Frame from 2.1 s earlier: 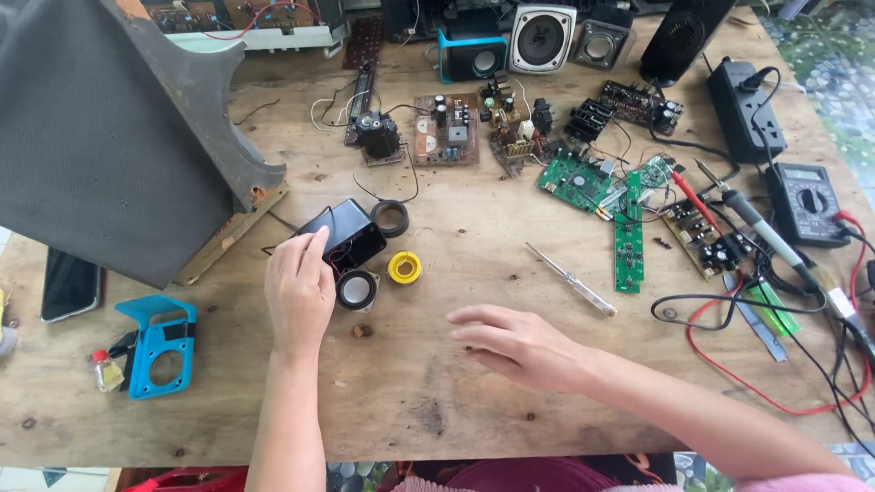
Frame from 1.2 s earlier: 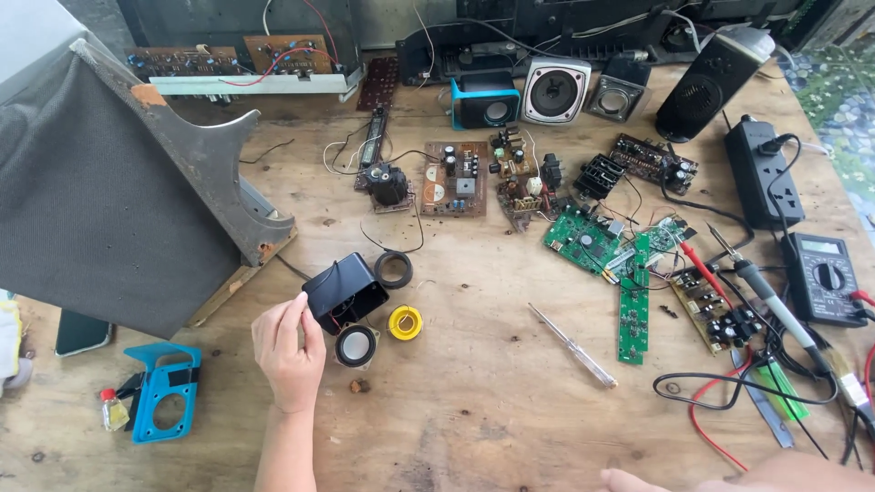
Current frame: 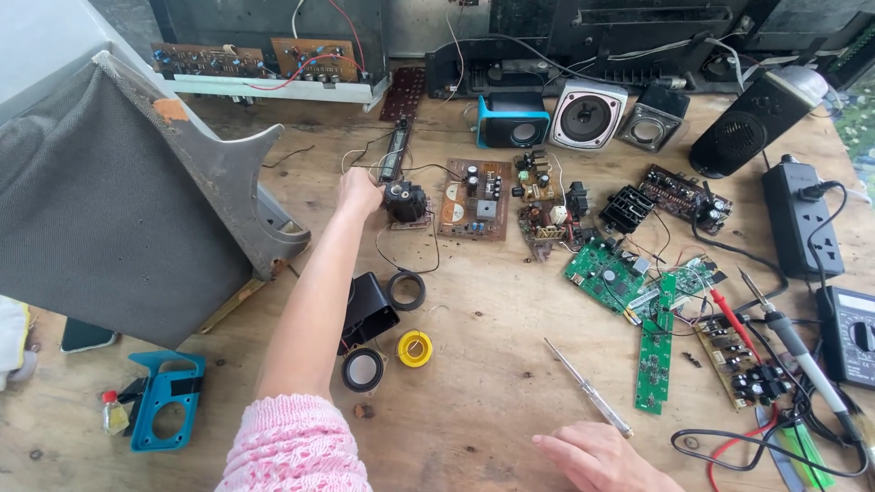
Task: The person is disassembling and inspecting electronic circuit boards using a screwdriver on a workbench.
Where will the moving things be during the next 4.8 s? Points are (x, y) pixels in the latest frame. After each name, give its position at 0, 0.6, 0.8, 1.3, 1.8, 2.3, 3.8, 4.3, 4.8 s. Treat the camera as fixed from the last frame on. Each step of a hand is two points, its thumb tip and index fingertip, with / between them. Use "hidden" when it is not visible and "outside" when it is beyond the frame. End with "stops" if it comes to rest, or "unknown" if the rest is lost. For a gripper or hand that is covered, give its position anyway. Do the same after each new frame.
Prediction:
long brown circuit board with display: (399, 130) (399, 135) (393, 138) (388, 139) (386, 155) (384, 157) (447, 161) (499, 142) (606, 284)
left hand: (385, 190)/(379, 190) (388, 189)/(366, 186) (384, 196)/(353, 184) (361, 207)/(357, 192) (359, 220)/(352, 207) (353, 215)/(356, 206) (372, 208)/(374, 191) (353, 188)/(357, 188) (446, 298)/(447, 259)
right hand: (562, 452)/(537, 439) (557, 452)/(535, 438) (557, 452)/(537, 439) (559, 452)/(541, 439) (558, 446)/(540, 435) (557, 446)/(538, 433) (526, 121)/(525, 109) (592, 138)/(601, 130) (725, 288)/(721, 284)

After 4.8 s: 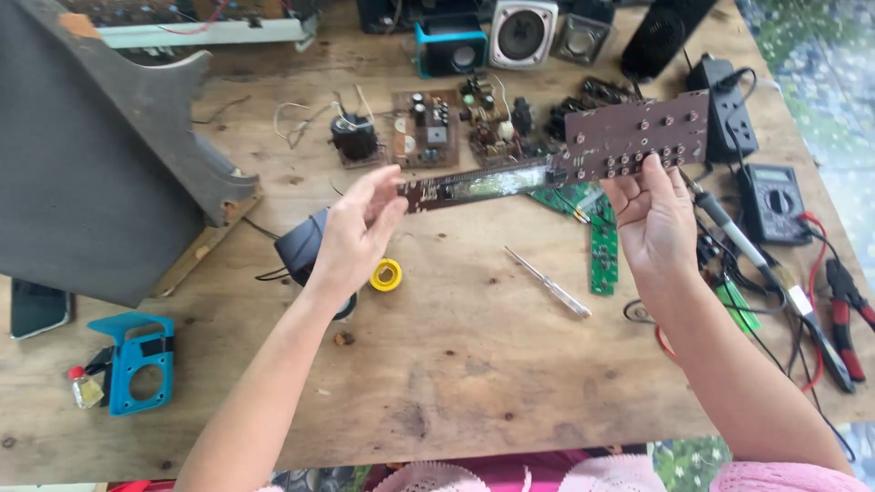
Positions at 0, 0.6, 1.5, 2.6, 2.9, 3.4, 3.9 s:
long brown circuit board with display: (550, 171) (564, 311) (528, 333) (516, 342) (515, 345) (518, 340) (519, 337)
clear-handled tester screwdriver: (548, 283) (548, 283) (548, 283) (556, 282) (551, 282) (638, 326) (640, 383)
left hand: (403, 201)/(399, 166) (433, 298)/(439, 273) (407, 314)/(417, 290) (413, 334)/(417, 305) (424, 343)/(416, 317) (494, 373)/(494, 325) (512, 352)/(508, 327)
right hand: (654, 163)/(650, 160) (663, 336)/(656, 329) (623, 373)/(611, 380) (568, 300)/(566, 278) (558, 293)/(568, 288) (647, 341)/(639, 323) (658, 396)/(649, 391)

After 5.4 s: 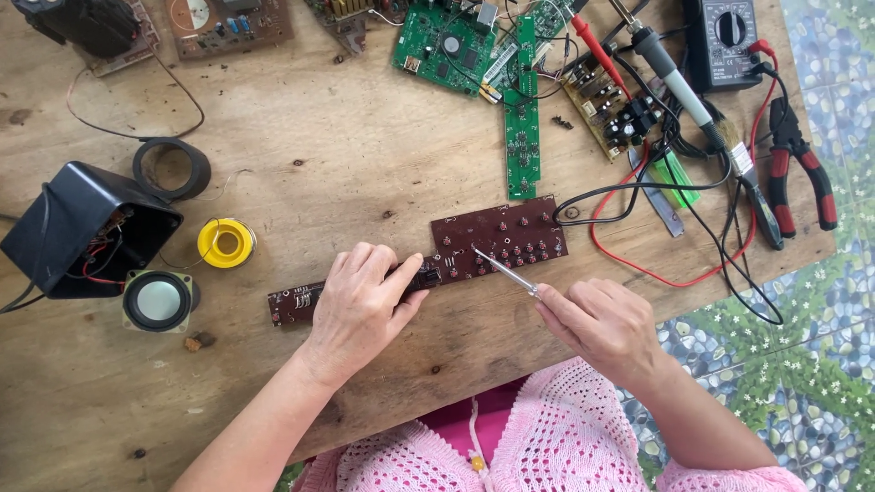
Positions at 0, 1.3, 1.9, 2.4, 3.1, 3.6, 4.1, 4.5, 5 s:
clear-handled tester screwdriver: (536, 291) (514, 279) (517, 276) (513, 275) (509, 277) (513, 279) (585, 235) (587, 153) (638, 174)
right hand: (548, 306)/(541, 293) (522, 292)/(519, 282) (531, 296)/(519, 282) (528, 296)/(512, 278) (525, 306)/(512, 286) (523, 301)/(510, 280) (587, 243)/(595, 230) (618, 117)/(596, 117) (651, 163)/(634, 138)

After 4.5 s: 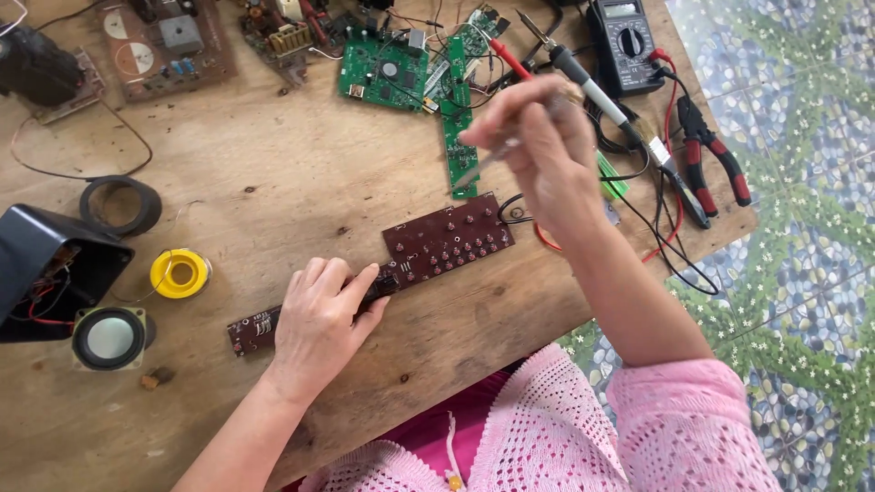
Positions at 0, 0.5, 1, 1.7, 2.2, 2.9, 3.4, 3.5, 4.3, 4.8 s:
clear-handled tester screwdriver: (506, 146) (560, 164) (607, 171) (502, 188) (512, 155) (478, 174) (476, 182) (480, 181) (484, 169) (474, 171)
left hand: (381, 293)/(372, 271) (381, 295)/(373, 273) (377, 296)/(368, 274) (379, 295)/(370, 273) (378, 294)/(371, 271) (398, 306)/(376, 263) (467, 291)/(468, 261) (486, 278)/(484, 246) (479, 256)/(486, 242) (477, 245)/(484, 241)
right hand: (522, 110)/(503, 111) (565, 152)/(549, 132) (600, 166)/(598, 145) (504, 188)/(484, 157) (521, 150)/(511, 120) (476, 176)/(461, 160) (488, 176)/(459, 161) (489, 176)/(461, 161) (491, 165)/(469, 147) (477, 170)/(458, 151)

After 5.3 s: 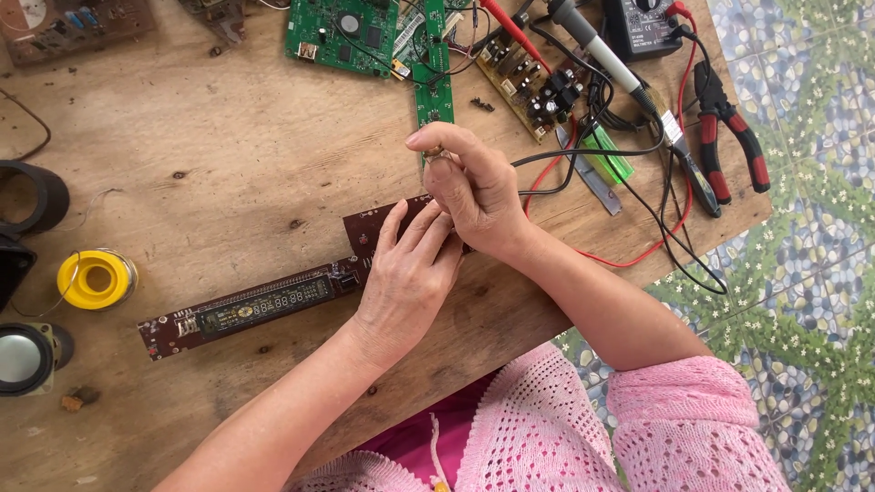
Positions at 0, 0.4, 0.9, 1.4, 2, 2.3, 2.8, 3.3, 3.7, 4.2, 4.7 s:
clear-handled tester screwdriver: (437, 164) (437, 169) (437, 167) (494, 156) (477, 146) (479, 147) (456, 148) (465, 150) (482, 150) (460, 143) (488, 147)
left hand: (458, 252)/(459, 233) (457, 253)/(455, 238) (456, 255)/(455, 237) (460, 251)/(458, 235) (447, 237)/(453, 240) (446, 238)/(453, 238) (445, 238)/(456, 238) (456, 244)/(457, 233) (450, 234)/(455, 241) (445, 237)/(453, 240) (452, 234)/(455, 241)
right hand: (436, 160)/(414, 143) (437, 166)/(412, 150) (437, 166)/(415, 153) (508, 151)/(485, 127) (479, 145)/(459, 126) (484, 147)/(462, 126) (460, 147)/(436, 130) (468, 145)/(445, 127) (488, 149)/(467, 132) (464, 141)/(442, 125) (492, 143)/(471, 128)

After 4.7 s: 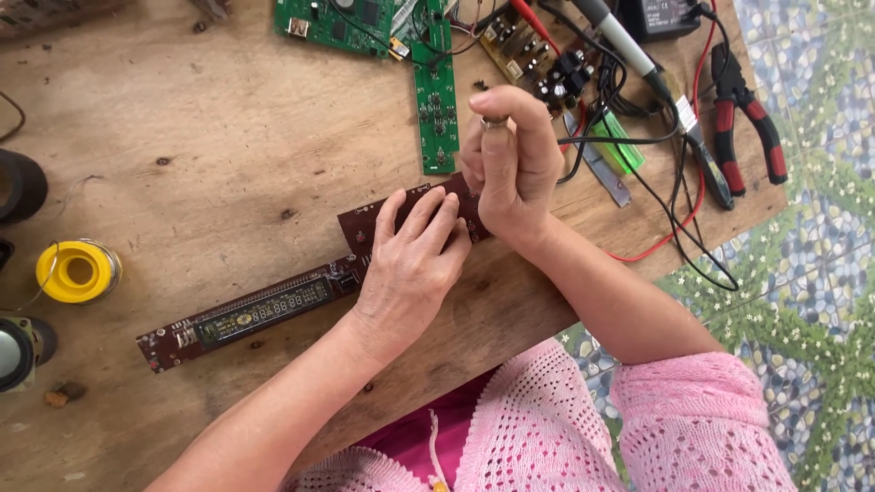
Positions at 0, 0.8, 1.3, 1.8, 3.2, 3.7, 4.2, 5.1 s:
clear-handled tester screwdriver: (492, 134) (465, 136) (454, 139) (478, 151) (433, 158) (430, 164) (450, 145) (444, 167)
right hand: (497, 130)/(474, 113) (470, 133)/(446, 115) (461, 136)/(434, 118) (486, 149)/(463, 120) (430, 153)/(412, 133) (427, 160)/(407, 146) (459, 130)/(426, 114) (446, 156)/(421, 142)

